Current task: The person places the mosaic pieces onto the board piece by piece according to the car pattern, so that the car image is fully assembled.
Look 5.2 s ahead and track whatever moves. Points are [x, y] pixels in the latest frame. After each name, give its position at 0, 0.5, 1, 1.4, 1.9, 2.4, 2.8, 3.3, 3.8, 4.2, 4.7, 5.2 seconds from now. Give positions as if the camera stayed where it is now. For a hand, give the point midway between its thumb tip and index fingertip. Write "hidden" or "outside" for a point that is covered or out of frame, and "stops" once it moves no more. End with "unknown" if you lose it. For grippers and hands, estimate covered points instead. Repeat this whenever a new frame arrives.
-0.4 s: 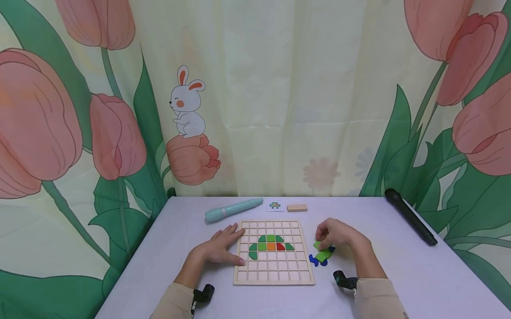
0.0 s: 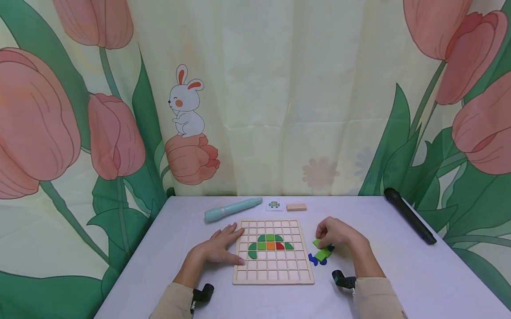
light green square tile: [317, 243] [314, 240] [303, 229] [292, 228] [279, 233] [269, 243] [264, 251] [263, 253] stops
right hand: [321, 246] [318, 242] [304, 229] [294, 228] [282, 236] [271, 246] [267, 254] [266, 258] [265, 259] [265, 259] [270, 247] [290, 231]

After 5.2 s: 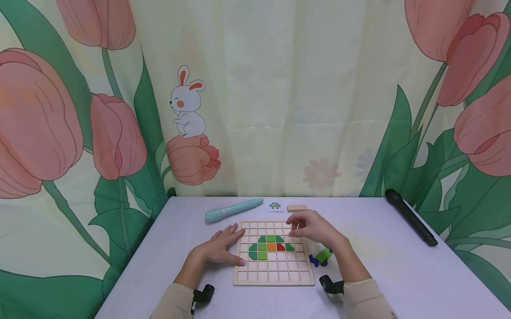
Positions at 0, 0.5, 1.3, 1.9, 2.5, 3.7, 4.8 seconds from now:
light green square tile: [321, 257] [321, 257] [321, 257] [318, 256] [314, 252] [310, 246] [298, 232]
right hand: [290, 232] [305, 229] [323, 257] [322, 258] [319, 254] [312, 248] [299, 232]

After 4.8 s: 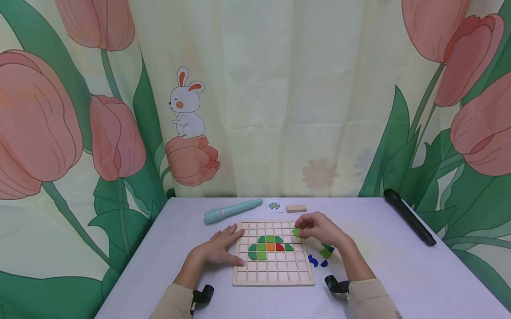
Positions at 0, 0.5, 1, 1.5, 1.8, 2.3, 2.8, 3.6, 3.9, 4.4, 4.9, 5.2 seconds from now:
light green square tile: [297, 232] [289, 233] [282, 237] [277, 241] [275, 246] [273, 252] [271, 255] stops
right hand: [298, 232] [292, 235] [285, 238] [280, 244] [279, 248] [277, 255] [275, 259] [274, 259] [277, 250] [291, 239] [303, 237] [312, 242]

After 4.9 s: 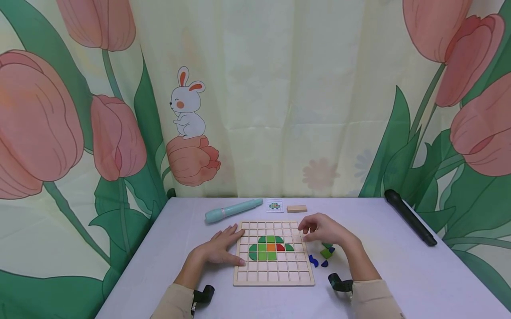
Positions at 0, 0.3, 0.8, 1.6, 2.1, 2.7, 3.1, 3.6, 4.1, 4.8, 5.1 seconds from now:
light green square tile: [326, 253] [326, 253] [326, 253] [323, 251] [316, 246] [309, 244] [306, 239] [301, 235] [296, 238] [288, 244] [286, 246]
right hand: [304, 237] [313, 242] [325, 251] [326, 254] [318, 249] [311, 245] [307, 240] [304, 236] [299, 239] [291, 247] [290, 249]

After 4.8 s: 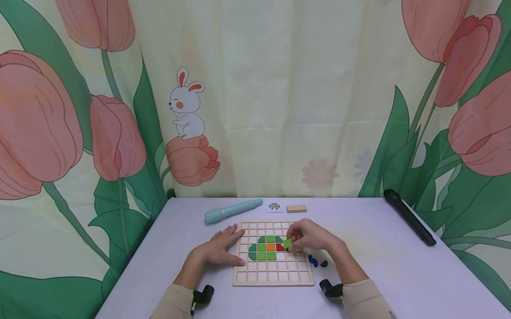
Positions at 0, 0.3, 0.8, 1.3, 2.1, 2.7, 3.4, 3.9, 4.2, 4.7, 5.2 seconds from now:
light green square tile: [287, 244] [286, 246] [283, 251] [280, 255] stops
dark green quarter-circle tile: hidden hidden hidden hidden hidden hidden [326, 244] [325, 242] [324, 242] [317, 240] [309, 241]
right hand: [291, 246] [290, 249] [287, 254] [284, 259] [285, 257] [299, 236] [317, 237] [327, 246] [327, 246] [321, 245] [311, 243]

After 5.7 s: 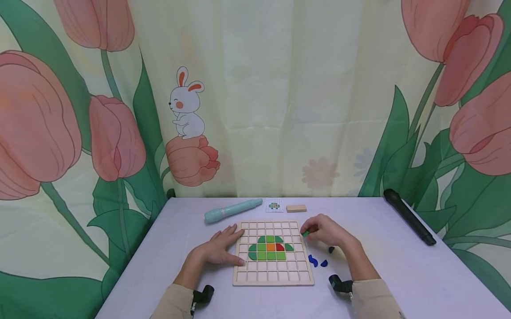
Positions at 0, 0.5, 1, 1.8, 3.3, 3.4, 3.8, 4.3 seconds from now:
dark green quarter-circle tile: [306, 234] [296, 232] [292, 234] [288, 245] [290, 253] stops
right hand: [306, 237] [296, 231] [292, 233] [290, 245] [292, 257] stops

